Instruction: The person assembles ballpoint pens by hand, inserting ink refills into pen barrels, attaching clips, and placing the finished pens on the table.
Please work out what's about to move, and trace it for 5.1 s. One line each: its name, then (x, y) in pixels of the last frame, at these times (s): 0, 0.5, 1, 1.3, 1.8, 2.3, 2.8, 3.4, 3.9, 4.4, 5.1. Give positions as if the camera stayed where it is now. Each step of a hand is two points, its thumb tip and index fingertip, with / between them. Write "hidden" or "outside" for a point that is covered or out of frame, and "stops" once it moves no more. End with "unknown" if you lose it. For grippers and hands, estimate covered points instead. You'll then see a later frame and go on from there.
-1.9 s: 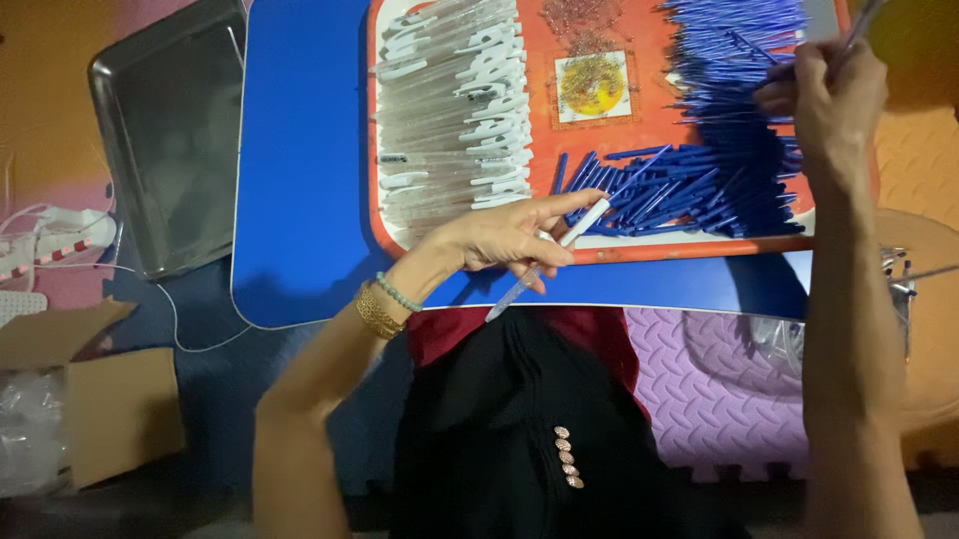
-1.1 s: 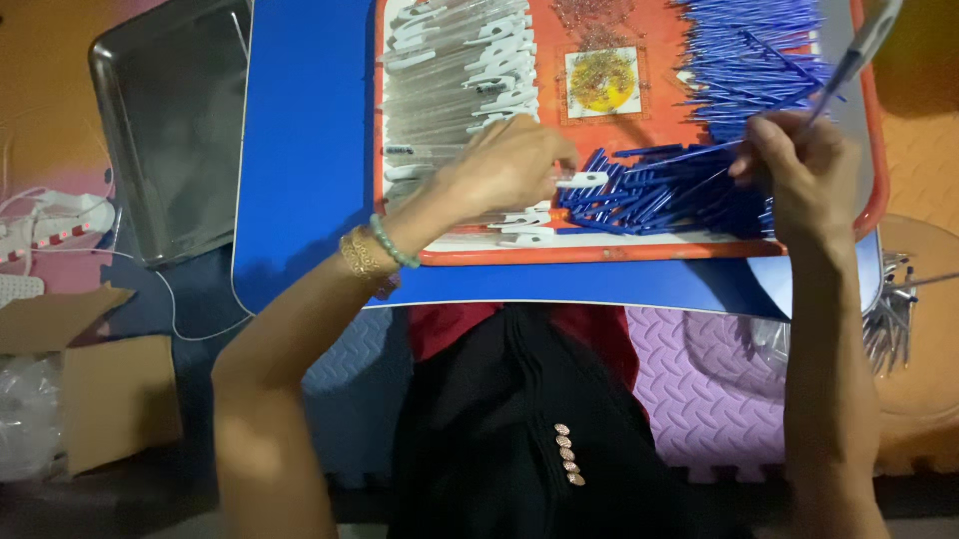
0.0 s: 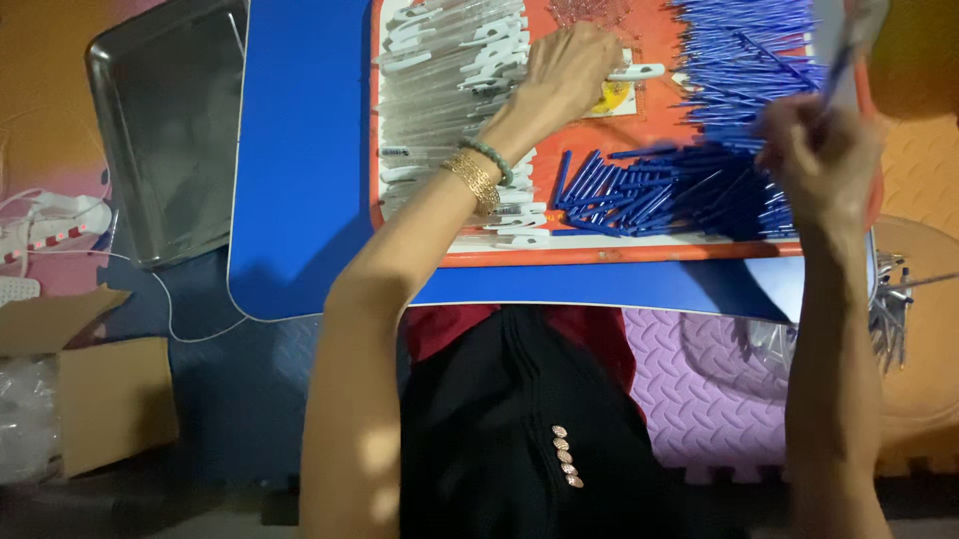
clear pen barrel with white clip: (587, 76) (452, 92) hidden hidden hidden hidden hidden hidden hidden hidden hidden
clear ballpoint pen with white clip: (839, 67) (958, 153) (870, 303) hidden hidden hidden hidden hidden hidden (355, 132) (465, 128)
clear ballpoint pen with white clip: hidden hidden hidden hidden hidden hidden hidden (301, 197) (291, 203) (302, 206) (317, 210)
clear ballpoint pen with white clip: hidden hidden hidden hidden hidden hidden hidden (372, 291) (322, 258) (336, 253) (336, 253)
clear ballpoint pen with white clip: hidden hidden hidden hidden hidden hidden hidden hidden (334, 205) (350, 190) (350, 190)
left hand: (560, 68)/(590, 77) (491, 113)/(500, 87) (474, 143)/(469, 92) (457, 147)/(451, 106) (434, 165)/(434, 139) (412, 163)/(415, 140) (438, 159)/(442, 120) (240, 163)/(247, 133) (266, 171)/(247, 145) (359, 189)/(288, 148) (450, 224)/(429, 174)
right hand: (782, 106)/(759, 124) (911, 145)/(869, 197) (848, 303)/(843, 315) (821, 286)/(835, 316) (828, 311)/(822, 356) (912, 306)/(916, 307) (871, 209)/(900, 171) (313, 243)/(314, 207) (341, 175)/(353, 164) (367, 126)/(395, 136) (440, 180)/(443, 193)

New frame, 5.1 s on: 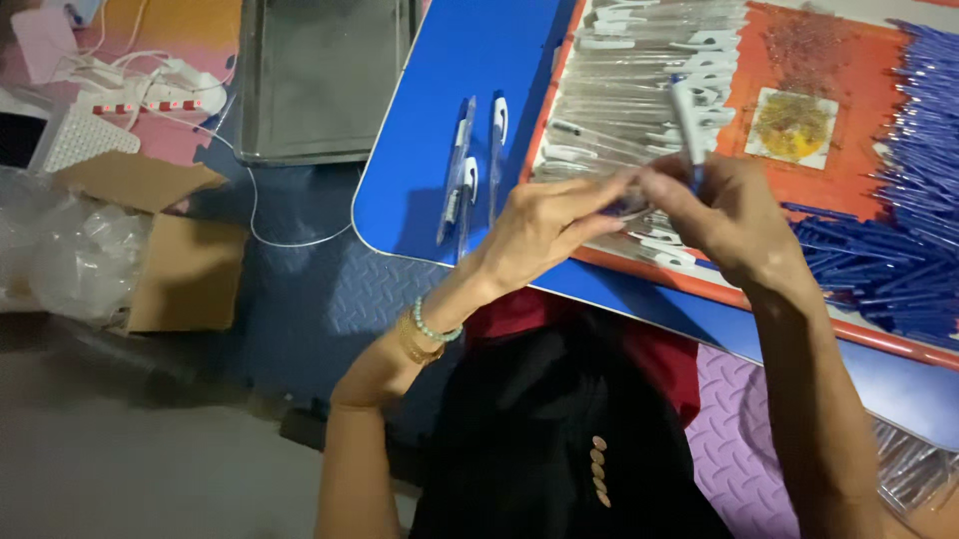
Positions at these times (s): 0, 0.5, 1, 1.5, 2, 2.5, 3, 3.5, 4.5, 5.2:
clear ballpoint pen with white clip: (691, 138) (830, 238) (796, 257) (794, 255) (793, 259) (684, 335) (805, 174) outside (854, 198) outside
clear ballpoint pen with white clip: (635, 198) (615, 224) (626, 230) (629, 231) (632, 229) (625, 227) (627, 266) (627, 280) (631, 268) (663, 173)
thin blue ink refill: hidden hidden hidden hidden hidden hidden hidden (728, 244) (743, 248) (887, 167)
blue pen plunger: hidden (682, 149) (688, 155) (686, 160) (684, 159) (673, 160) (738, 183) (818, 210) hidden hidden
left hand: (618, 226)/(632, 172) (619, 218)/(647, 200) (627, 205)/(642, 212) (640, 217)/(663, 200) (640, 216)/(661, 196) (628, 214)/(640, 201) (654, 247)/(679, 218) (659, 269)/(696, 241) (683, 260)/(719, 243) (755, 108)/(754, 129)
right hand: (644, 181)/(625, 193) (832, 205)/(764, 227) (698, 226)/(716, 223) (678, 218)/(703, 218) (679, 218)/(699, 221) (640, 253)/(636, 255) (710, 202)/(685, 211) (911, 170)/(873, 179) (794, 234)/(763, 221) outside

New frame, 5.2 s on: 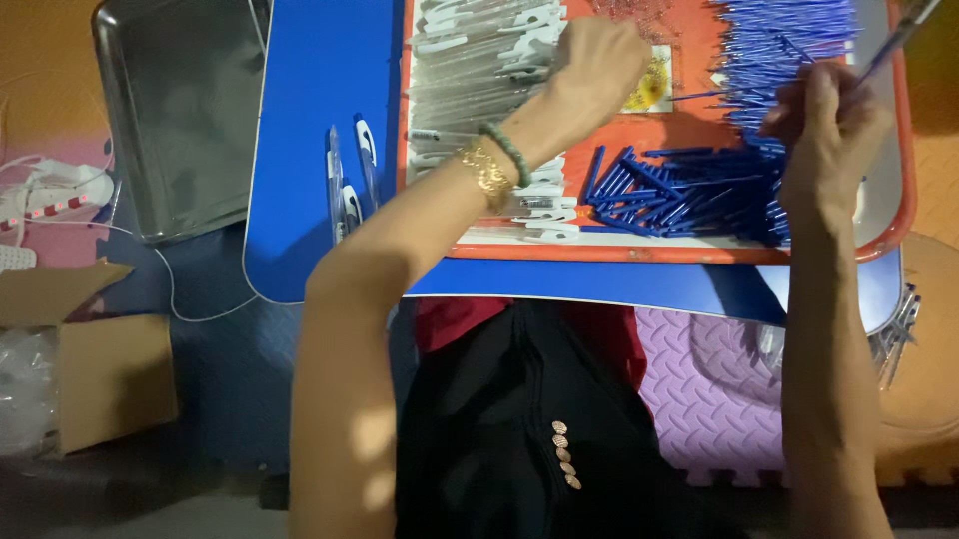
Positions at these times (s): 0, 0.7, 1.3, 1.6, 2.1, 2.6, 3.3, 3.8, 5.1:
clear ballpoint pen with white clip: (887, 49) (934, 75) (944, 78) (866, 75) hidden hidden (607, 150) (724, 160) (665, 243)
clear ballpoint pen with white clip: (523, 152) (527, 53) (463, 100) (462, 97) (461, 99) (461, 99) hidden hidden hidden
clear ballpoint pen with white clip: (336, 183) (336, 183) (336, 183) (336, 183) (336, 183) (296, 176) (478, 260) (510, 255) (532, 246)
thin blue ink refill: (719, 94) (809, 107) hidden hidden hidden hidden hidden hidden hidden
left hand: (605, 66)/(609, 86) (575, 48)/(575, 53) (501, 103)/(508, 65) (482, 100)/(492, 78) (332, 150)/(317, 122) (305, 149)/(302, 129) (364, 333)/(461, 221) (520, 259)/(555, 220) (551, 254)/(554, 214)
right hand: (819, 64)/(796, 83) (876, 74)/(848, 97) (896, 82)/(889, 68) (833, 111)/(831, 106) (833, 121)/(815, 134) (818, 148)/(781, 162) (570, 216)/(559, 211) (709, 160)/(652, 178) (567, 224)/(583, 223)

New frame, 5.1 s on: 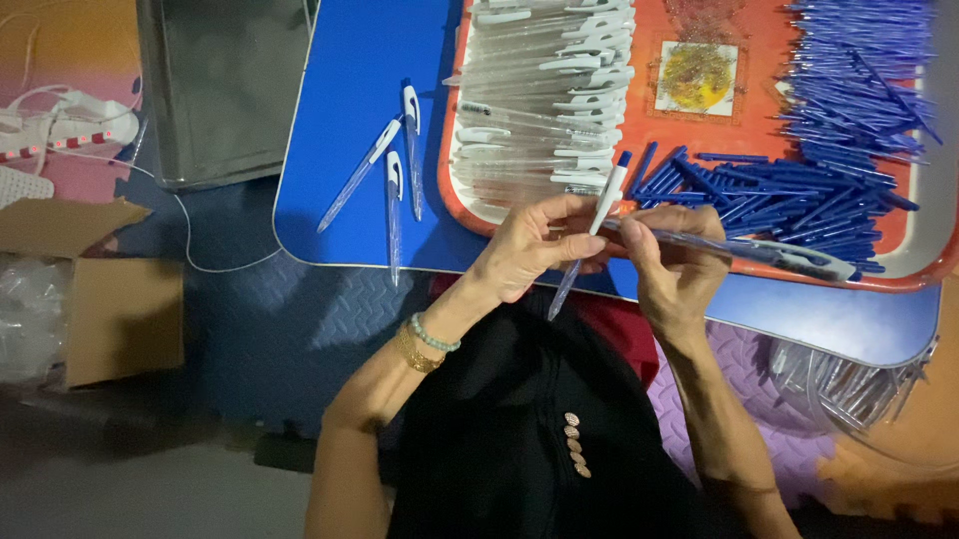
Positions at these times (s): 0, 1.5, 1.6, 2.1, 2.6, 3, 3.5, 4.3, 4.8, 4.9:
clear ballpoint pen with white clip: (731, 249) (719, 151) (749, 109) (949, 62) (944, 88) (842, 145) (855, 81) (882, 55) outside outside
clear ballpoint pen with white clip: (589, 237) (586, 279) (588, 290) (583, 291) (583, 284) (616, 217) (633, 116) (586, 54) (556, 16) (536, 26)
thin blue ink refill: hidden hidden hidden hidden hidden (718, 177) (730, 125) (774, 80) (894, 114) hidden
blue pen plunger: (625, 159) hidden (659, 211) (811, 113) hidden hidden hidden hidden hidden hidden
left hand: (609, 246)/(615, 207) (600, 286)/(630, 217) (604, 297)/(637, 219) (609, 296)/(654, 217) (612, 288)/(660, 213) (631, 227)/(694, 156) (645, 124)/(676, 107) (637, 18)/(674, 41) (559, 23)/(552, 28) (553, 38)/(562, 13)
right hand: (629, 218)/(644, 219) (637, 196)/(627, 205) (681, 163)/(664, 197) (863, 99)/(852, 113) (896, 134)/(862, 157) (748, 171)/(714, 156) (742, 125)/(729, 135) (871, 76)/(851, 113) (950, 99)/(938, 107) (945, 113)/(929, 118)

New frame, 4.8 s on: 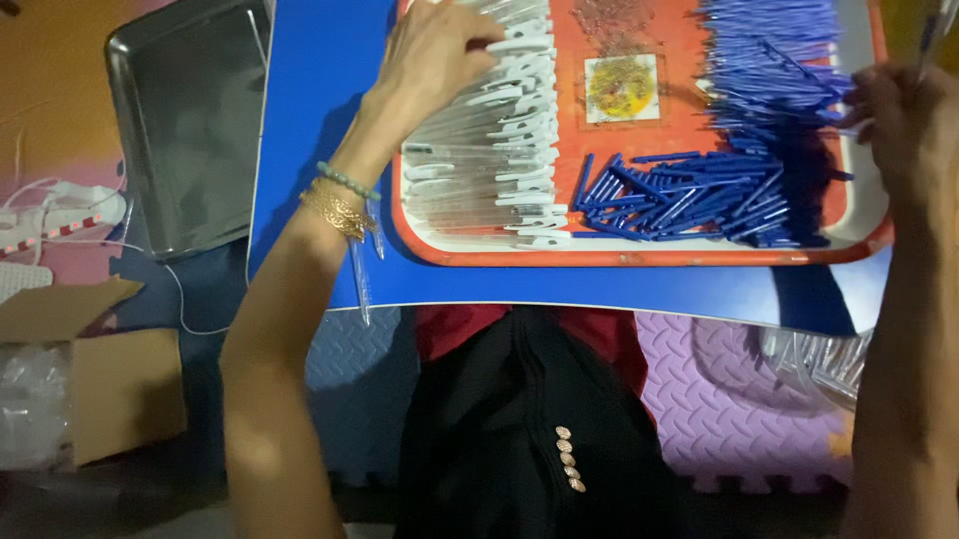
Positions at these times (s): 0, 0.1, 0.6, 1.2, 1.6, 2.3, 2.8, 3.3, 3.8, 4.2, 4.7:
clear ballpoint pen with white clip: (931, 42) (904, 49) (767, 41) (570, 30) (726, 10) (722, 209) (619, 233) (619, 243) (640, 244) (587, 334) (639, 183)
clear ballpoint pen with white clip: (324, 219) (324, 219) (324, 219) (324, 219) (324, 219) (358, 223) (484, 246) (506, 247) (515, 247) (523, 246) (534, 288)
blue pen plunger: hidden hidden hidden hidden hidden hidden (481, 171) (510, 178) (526, 181) (531, 172) hidden
left hand: (480, 57)/(473, 63) (480, 71)/(485, 47) (436, 45)/(434, 17) (454, 52)/(449, 28) (334, 127)/(321, 103) (365, 222)/(374, 202) (489, 250)/(492, 215) (520, 252)/(520, 223) (526, 256)/(523, 225) (528, 247)/(523, 221) (551, 290)/(560, 231)
right hand: (863, 69)/(855, 78) (866, 81)/(853, 88) (846, 85)/(830, 88) (544, 61)/(553, 29) (652, 72)/(627, 87) (631, 196)/(626, 215) (532, 235)/(544, 223) (518, 240)/(534, 233) (535, 231)/(548, 226) (522, 262)/(524, 258) (572, 219)/(561, 212)

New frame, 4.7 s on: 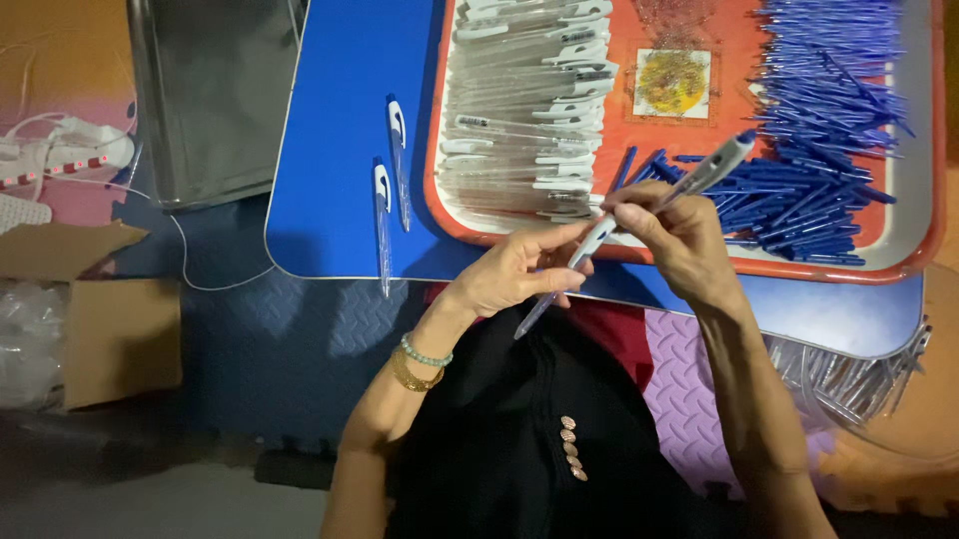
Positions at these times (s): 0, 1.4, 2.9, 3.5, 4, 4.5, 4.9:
clear ballpoint pen with white clip: (694, 180) (794, 115) hidden hidden hidden hidden (760, 194)
clear ballpoint pen with white clip: (566, 275) (554, 306) hidden outside hidden hidden hidden
clear ballpoint pen with white clip: (382, 228) (382, 228) (382, 228) (382, 228) (382, 228) (375, 216) (518, 234)
thin blue ink refill: hidden (655, 224) (861, 124) hidden hidden hidden hidden
left hand: (585, 280)/(600, 220) (573, 311)/(604, 244) unknown
right hand: (618, 209)/(606, 201) (714, 170)/(701, 186) (937, 112)/(916, 135) (928, 154)/outside unknown

